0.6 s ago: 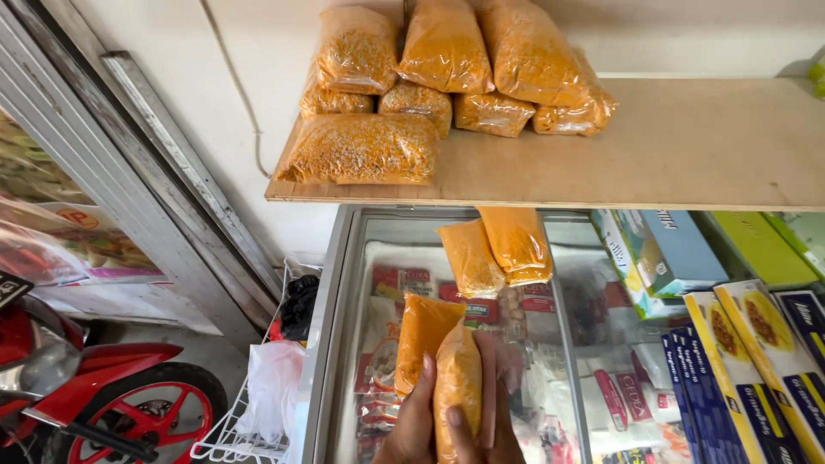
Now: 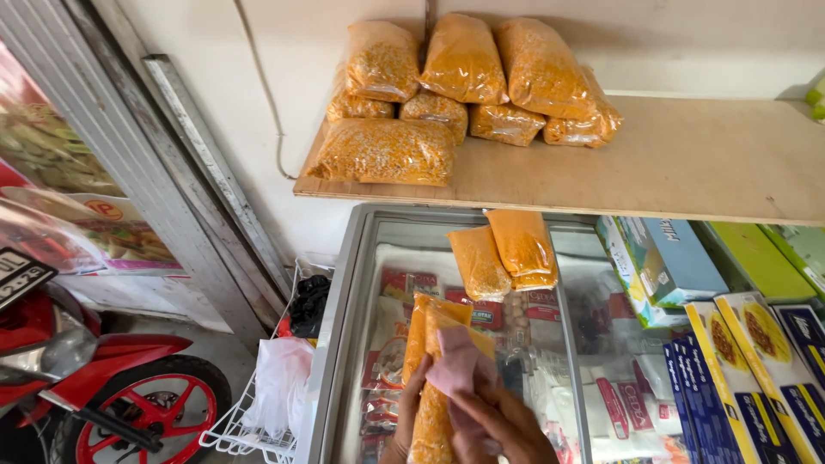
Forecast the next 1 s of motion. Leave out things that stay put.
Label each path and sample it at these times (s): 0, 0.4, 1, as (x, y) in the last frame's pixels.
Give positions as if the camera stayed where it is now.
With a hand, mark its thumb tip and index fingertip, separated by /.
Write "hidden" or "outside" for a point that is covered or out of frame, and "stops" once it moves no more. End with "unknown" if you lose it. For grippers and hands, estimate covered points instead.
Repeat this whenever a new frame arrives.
bag of orange breadcrumbs: (442, 393) (454, 415) (469, 419)
pink cloth: (460, 367) (482, 342) (497, 351)
left hand: (424, 359)/(473, 356) (432, 377)/(467, 358) (442, 385)/(469, 369)
right hand: (469, 418)/(462, 401) (483, 375)/(478, 330) (506, 373)/(491, 342)

